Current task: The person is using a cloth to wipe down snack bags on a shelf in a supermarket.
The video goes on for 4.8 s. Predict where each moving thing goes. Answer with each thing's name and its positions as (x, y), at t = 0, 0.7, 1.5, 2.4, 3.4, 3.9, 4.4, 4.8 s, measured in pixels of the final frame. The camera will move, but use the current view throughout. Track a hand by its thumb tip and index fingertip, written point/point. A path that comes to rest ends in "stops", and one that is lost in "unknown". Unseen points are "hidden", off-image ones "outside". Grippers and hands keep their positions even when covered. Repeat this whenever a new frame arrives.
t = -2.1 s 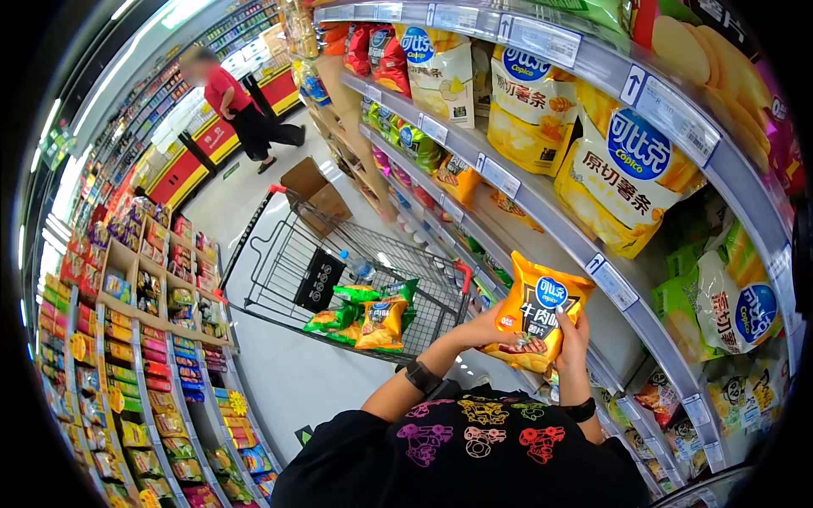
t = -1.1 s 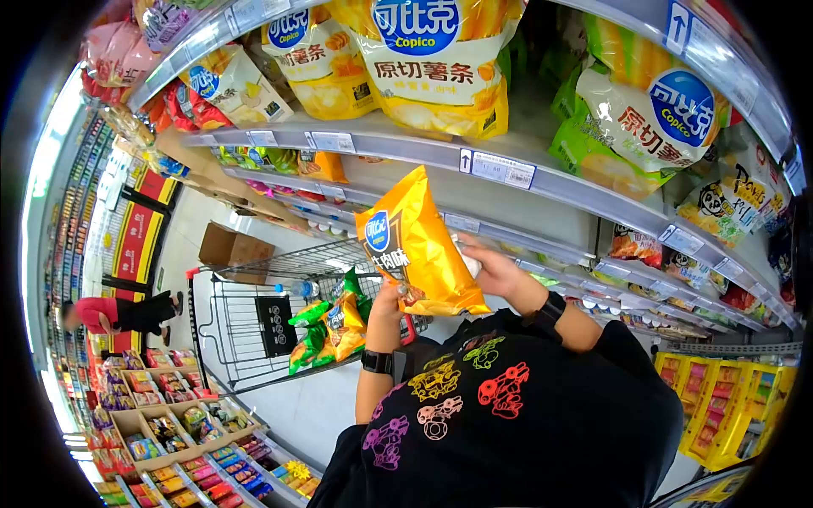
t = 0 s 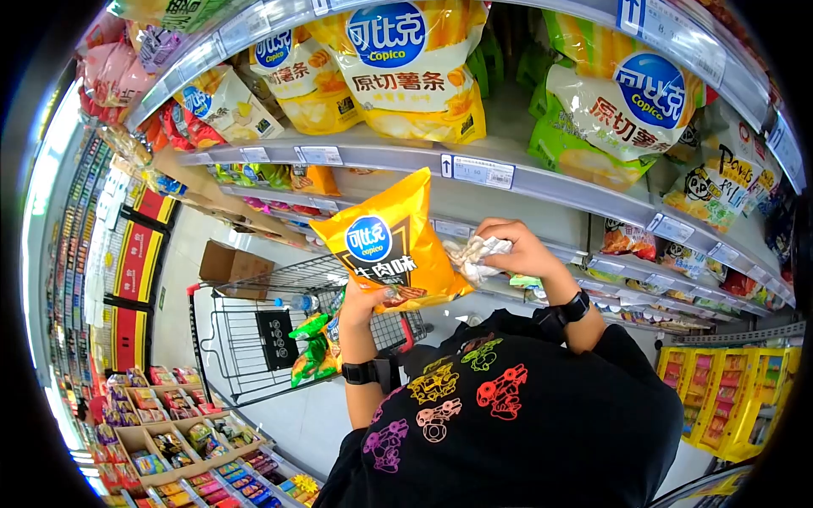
orange beef-flavor chip bag: (387, 248) (401, 250) (385, 261) (392, 265) (372, 269) (340, 311) (356, 309) (364, 308)
white wiping cloth: (475, 257) (453, 250) (481, 231) (463, 245) (431, 288) (381, 327) (381, 329) (378, 338)
left hand: (391, 292)/(384, 256) (405, 294)/(378, 251) (377, 297)/(365, 263) (392, 310)/(382, 263) (364, 305)/(361, 278) (334, 321)/(336, 320) (361, 319)/(369, 322) (371, 321)/(383, 327)
right hand: (486, 263)/(477, 249) (466, 266)/(458, 243) (493, 254)/(495, 228) (459, 256)/(450, 238) (426, 300)/(408, 276) (356, 329)/(364, 322) (362, 321)/(370, 317) (369, 324)/(378, 320)

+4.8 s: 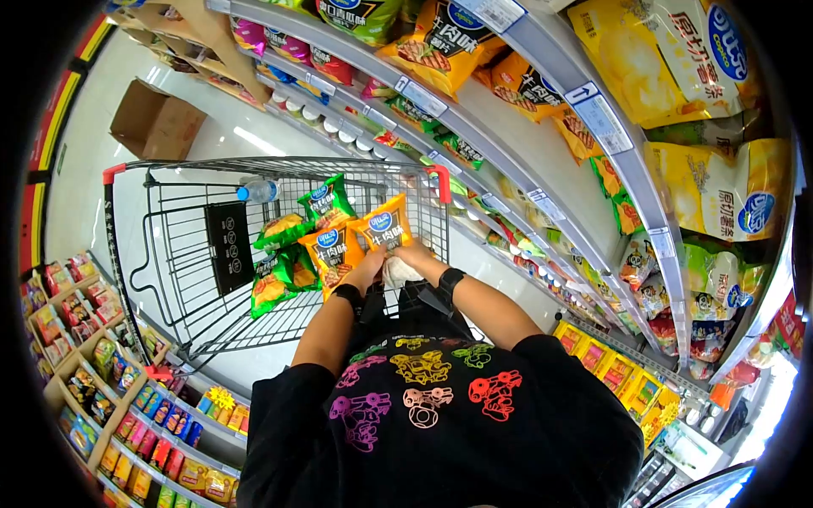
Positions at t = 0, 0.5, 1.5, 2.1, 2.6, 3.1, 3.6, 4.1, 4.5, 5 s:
orange beef-flavor chip bag: (385, 227) (402, 250) (402, 250) (402, 250) (402, 250) (402, 250) (402, 250) (402, 250) (402, 250) hidden
white wiping cloth: (400, 269) (419, 283) (443, 308) (425, 276) (478, 250) (565, 177) (543, 140) (532, 183) (528, 228) (511, 324)
orange beef-flavor chip bag: (526, 86) (526, 86) (526, 86) (526, 86) (526, 86) (526, 98) (527, 111) (527, 126) (482, 181) (372, 249)
wire shopping cart with red corners: (277, 251) (277, 251) (277, 251) (262, 262) (254, 262) (232, 260) stops
left hand: (386, 243)/(395, 251) (376, 248)/(380, 251) (409, 326)/(403, 321) (400, 316)/(386, 303) (444, 290)/(423, 268) (508, 128)/(501, 106) (520, 82)/(510, 68) (510, 134)/(511, 113) (419, 195)/(449, 157) (371, 281)/(403, 243)
right hand: (395, 252)/(399, 245) (406, 274)/(407, 261) (429, 294)/(439, 288) (423, 258)/(421, 239) (477, 250)/(476, 225) (576, 170)/(578, 149) (565, 156)/(559, 132) (538, 172)/(562, 137) (518, 244)/(543, 219) (515, 312)/(503, 311)

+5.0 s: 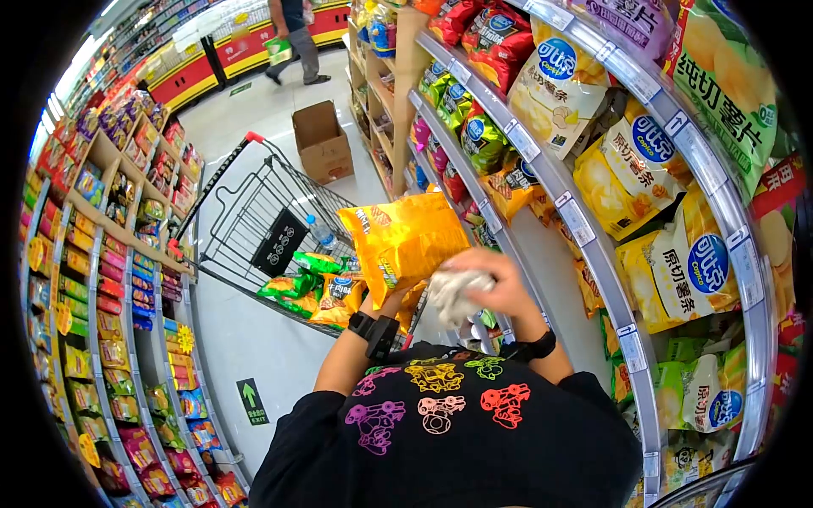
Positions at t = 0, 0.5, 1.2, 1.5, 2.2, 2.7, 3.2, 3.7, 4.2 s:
white wiping cloth: (456, 295) (458, 232) (489, 225) (494, 243) (500, 254) (492, 268) (544, 252) (501, 245) (499, 262)
orange beef-flavor chip bag: (404, 241) (412, 261) (445, 269) (450, 263) (446, 261) (468, 266) (465, 282) (457, 288) (458, 284)
left hand: (391, 250)/(423, 244) (403, 235)/(434, 229) (426, 244)/(456, 244) (429, 237)/(444, 221) (431, 237)/(458, 237) (451, 237)/(464, 230) (451, 243)/(464, 237) (442, 246)/(461, 246) (435, 247)/(455, 247)
right hand: (463, 294)/(453, 263) (455, 246)/(459, 218) (496, 245)/(503, 212) (485, 259)/(497, 231) (499, 264)/(502, 243) (503, 278)/(489, 262) (539, 264)/(550, 241) (495, 262)/(494, 243) (484, 278)/(481, 261)

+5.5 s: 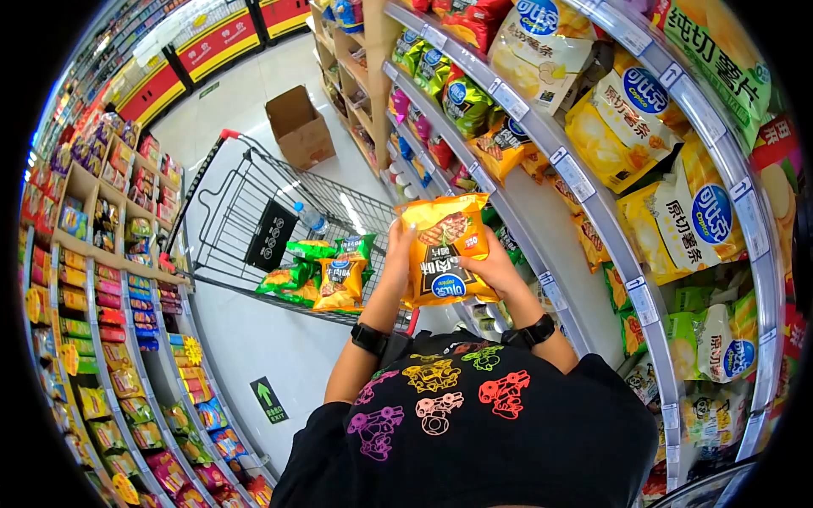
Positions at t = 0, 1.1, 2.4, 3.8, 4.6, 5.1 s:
white wiping cloth: hidden (354, 317) (365, 306) (410, 268) (483, 163) (490, 167)
orange beef-flavor chip bag: (447, 250) (383, 285) (375, 271) (418, 229) hidden hidden
orange beef-flavor chip bag: (503, 149) (503, 149) (503, 149) (503, 149) (512, 162) (517, 170)
wire shopping cart with red corners: (299, 241) (299, 241) (299, 241) (290, 247) (283, 257) (283, 257)
left hand: (411, 228)/(410, 216) (357, 292)/(364, 295) (364, 291)/(355, 286) (423, 243)/(414, 230) (493, 155)/(485, 129) (500, 161)/(496, 131)
right hand: (458, 261)/(467, 225) (389, 283)/(391, 270) (378, 302)/(387, 284) (427, 271)/(428, 266) (517, 163)/(520, 154) (534, 175)/(535, 171)

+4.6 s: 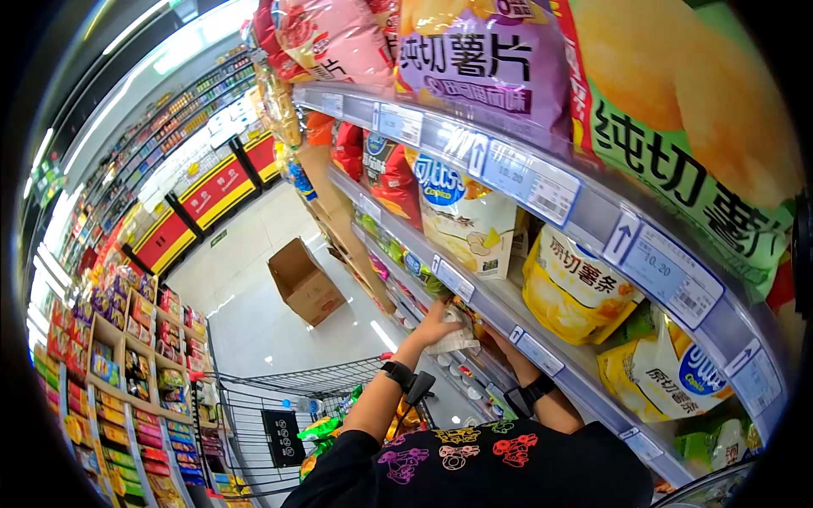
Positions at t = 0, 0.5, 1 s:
white wiping cloth: (455, 335) (463, 337) (437, 383)
orange beef-flavor chip bag: (485, 322) (494, 327) (493, 350)
left hand: (462, 325)/(450, 293) (472, 328)/(462, 291) (443, 379)/(435, 349)
right hand: (488, 327)/(492, 310) (513, 327)/(517, 316) (506, 355)/(512, 337)

